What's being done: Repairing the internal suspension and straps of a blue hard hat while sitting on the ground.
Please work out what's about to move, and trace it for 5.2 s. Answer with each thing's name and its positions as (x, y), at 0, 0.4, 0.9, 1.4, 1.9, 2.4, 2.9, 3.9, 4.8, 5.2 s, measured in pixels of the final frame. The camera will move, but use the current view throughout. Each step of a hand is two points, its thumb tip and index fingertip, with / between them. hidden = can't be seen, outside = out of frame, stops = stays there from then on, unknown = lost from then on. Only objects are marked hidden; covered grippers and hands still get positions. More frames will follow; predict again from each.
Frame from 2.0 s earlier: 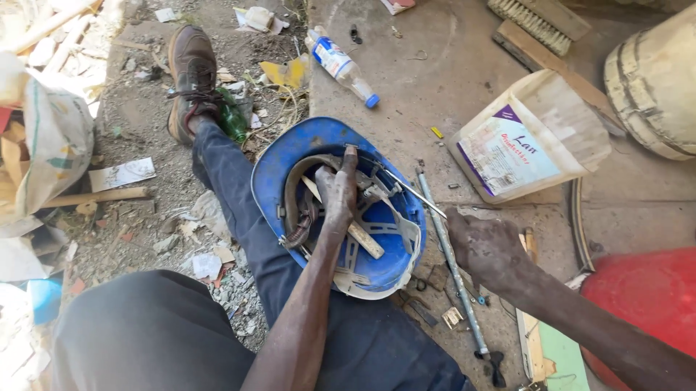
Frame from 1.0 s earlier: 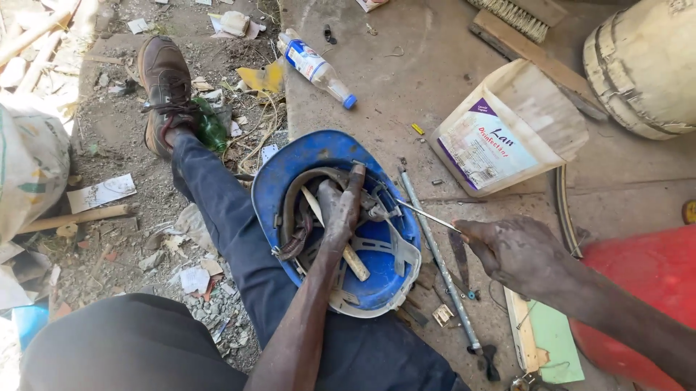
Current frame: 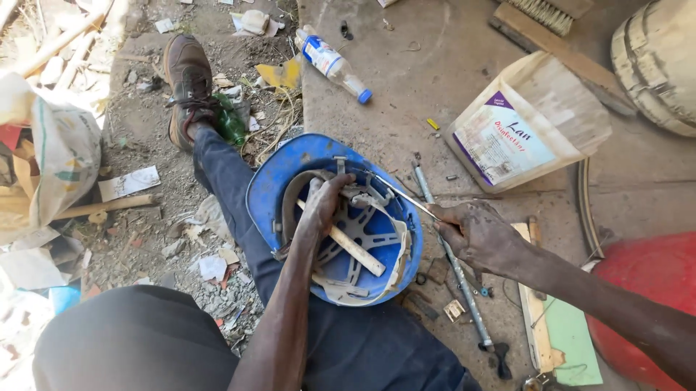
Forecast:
blue hard hat: (335, 218) (342, 224) (343, 229) (338, 235) (346, 232) (350, 232) (358, 227) stops
long screwdriver with black handle: (428, 213) (429, 225) (424, 234) (420, 253) (440, 270) (479, 241) (447, 216) (459, 232) (453, 217) (450, 222)
left hand: (353, 175)/(340, 184) (361, 183)/(350, 186) (367, 180)/(370, 190) (366, 173)/(371, 192) (377, 178)/(383, 192) (380, 177)/(383, 189) (389, 170)/(382, 191) (380, 181)/(383, 200) (381, 175)/(377, 194) (383, 175)/(379, 195)
right hand: (443, 220)/(426, 217) (448, 248)/(428, 229) (440, 265)/(423, 231) (431, 276)/(423, 242) (458, 297)/(445, 267) (517, 285)/(497, 256) (470, 237)/(462, 240) (496, 265)/(476, 248) (462, 233)/(451, 235) (474, 250)/(462, 233)

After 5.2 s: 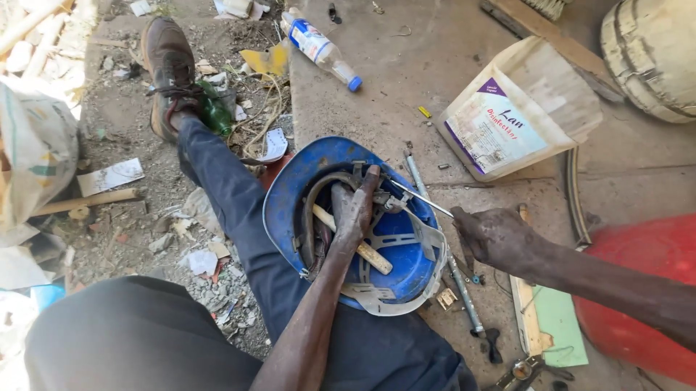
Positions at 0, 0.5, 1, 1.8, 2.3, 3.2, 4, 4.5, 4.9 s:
blue hard hat: (355, 225) (349, 233) (345, 204) (356, 199) (352, 200) (352, 194) (340, 216) (340, 200) (344, 202)
long screwdriver with black handle: (446, 213) (487, 214) (440, 186) (488, 214) (485, 226) (453, 150) (423, 189) (418, 179) (421, 145)
left hand: (378, 166)/(374, 188) (363, 173)/(356, 184) (338, 146)/(330, 165) (418, 216)/(404, 185) (422, 210)/(400, 164) (415, 212)/(415, 187) (352, 164)/(354, 167) (348, 135)/(333, 138) (346, 133)/(332, 134)
right hand: (470, 240)/(458, 223) (502, 238)/(494, 219) (427, 193)/(437, 184) (503, 234)/(484, 204) (502, 242)/(484, 214) (469, 153)/(452, 155) (426, 197)/(415, 186) (419, 187)/(432, 190) (421, 147)/(437, 147)

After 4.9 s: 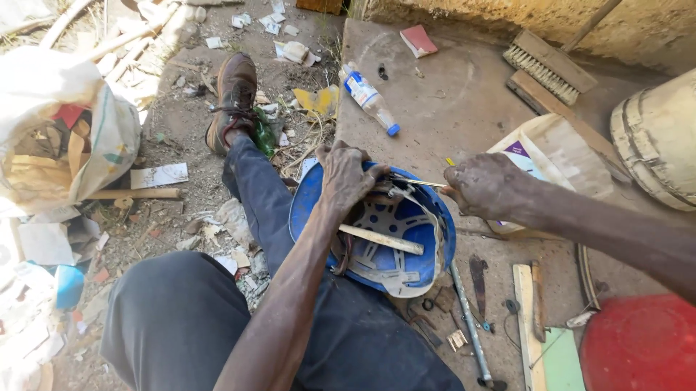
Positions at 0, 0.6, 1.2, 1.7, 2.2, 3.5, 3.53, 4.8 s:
blue hard hat: (373, 225) (372, 221) (369, 223) (392, 207) (396, 199) (411, 210) (409, 210) (408, 199)
long screwdriver with black handle: (448, 187) (456, 189) (446, 187) (497, 175) (395, 241) (383, 261) stops
left hand: (386, 166)/(372, 165) (391, 162)/(377, 160) (382, 162)/(370, 160) (343, 170)/(339, 173) (344, 184)/(343, 179) (357, 194)/(361, 197) (355, 204)/(362, 206) (341, 202)/(350, 232)
right hand: (448, 189)/(462, 191) (466, 195)/(472, 195) (458, 189)/(465, 192) (498, 186)/(493, 179) (400, 249)/(393, 231) (383, 265)/(376, 259) (383, 268)/(375, 263) (386, 271)/(378, 266)

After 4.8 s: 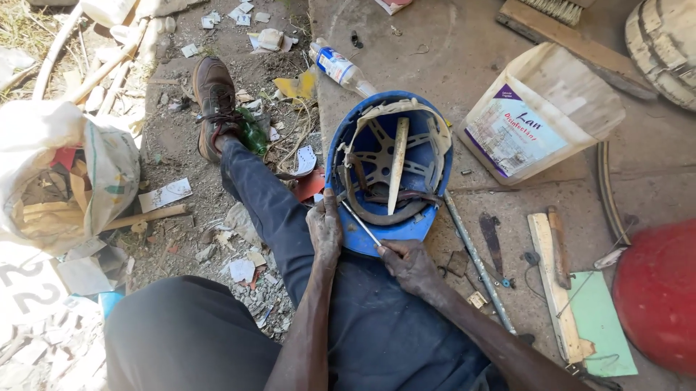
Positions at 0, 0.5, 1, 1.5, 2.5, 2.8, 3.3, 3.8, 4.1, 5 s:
blue hard hat: (389, 172) (396, 169) (390, 178) (384, 183) (387, 168) (381, 169) (418, 179) (409, 180) (405, 180) (396, 183)
long screwdriver with black handle: (380, 244) (388, 230) (391, 240) (381, 240) (496, 218) (501, 196) (485, 230) (473, 219) (468, 223) (460, 227)
left hand: (321, 190)/(339, 218) (342, 188)/(326, 183) (329, 166)/(337, 169) (323, 170)/(334, 189) (336, 163)/(329, 161) (336, 158)/(332, 157) (377, 157)/(369, 175) (363, 151)/(353, 166) (361, 152)/(352, 164) (347, 151)/(338, 168)
right hand: (381, 250)/(373, 246) (369, 211)/(370, 228) (348, 223)/(366, 234) (354, 217)/(365, 237) (460, 217)/(461, 219) (461, 201)/(461, 201) (449, 235)/(452, 235) (427, 225)/(433, 225) (420, 227)/(431, 229) (396, 248)/(416, 221)

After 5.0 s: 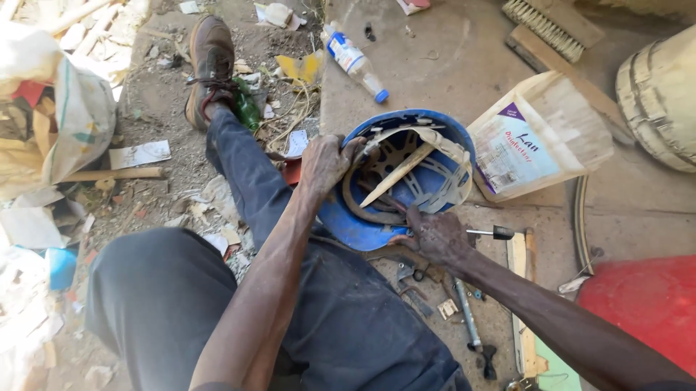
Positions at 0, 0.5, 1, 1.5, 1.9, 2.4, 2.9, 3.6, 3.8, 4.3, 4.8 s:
blue hard hat: (400, 177) (411, 182) (413, 175) (414, 179) (414, 176) (411, 177) (414, 167) (415, 160) (418, 162) (408, 151) (414, 160)
long screwdriver with black handle: (455, 230) (410, 252) (401, 233) (407, 240) (416, 233) (412, 232) (418, 232) (430, 217) (437, 204) (407, 227) (420, 218)
left hand: (359, 136)/(345, 152) (361, 198)/(355, 209) (349, 189)/(357, 204) (349, 188)/(363, 212) (350, 191)/(364, 216) (350, 190)/(362, 214) (349, 189)/(361, 206) (361, 191)/(370, 207) (363, 191)/(371, 208) (351, 191)/(359, 207) (359, 191)/(367, 212)
right hand: (389, 241)/(412, 218) (385, 230)/(387, 229) (380, 209)/(384, 220) (379, 214)/(388, 221) (361, 210)/(386, 218) (369, 213)/(386, 220) (395, 213)/(401, 232) (399, 212)/(396, 214) (395, 203)/(395, 203) (385, 213)/(383, 216) (382, 212)/(384, 214)

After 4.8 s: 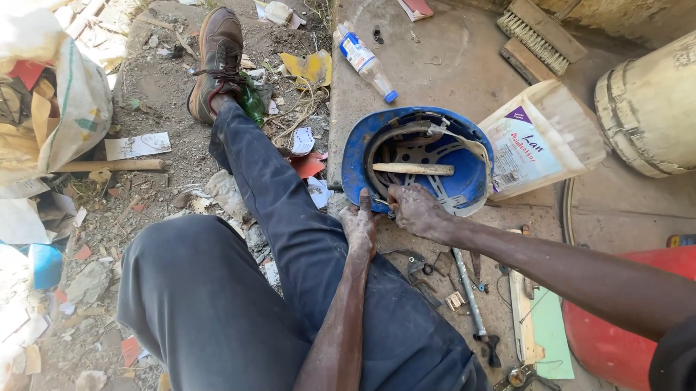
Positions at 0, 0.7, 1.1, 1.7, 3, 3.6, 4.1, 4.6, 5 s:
blue hard hat: (416, 162) (409, 160) (408, 151) (416, 151) (397, 180) (401, 187) (399, 191) (403, 189) (389, 178)
long screwdriver with black handle: (424, 215) (419, 218) (423, 214) (447, 222) (434, 185) (393, 190) (381, 186) (391, 200) (387, 201)
left hand: (364, 190)/(370, 211) (357, 190)/(360, 209) (365, 193)/(375, 208) (370, 199)/(380, 205) (398, 219)/(392, 185) (387, 208)/(393, 208) (398, 211)/(404, 212) (392, 214)/(398, 217) (390, 212)/(399, 210)
right hand: (388, 210)/(390, 211) (392, 207)/(388, 208) (394, 198)/(391, 195) (446, 227)/(435, 216) (427, 191)/(433, 196) (395, 176)/(395, 167) (446, 208)/(468, 169) (468, 200)/(472, 176) (412, 182)/(434, 150)

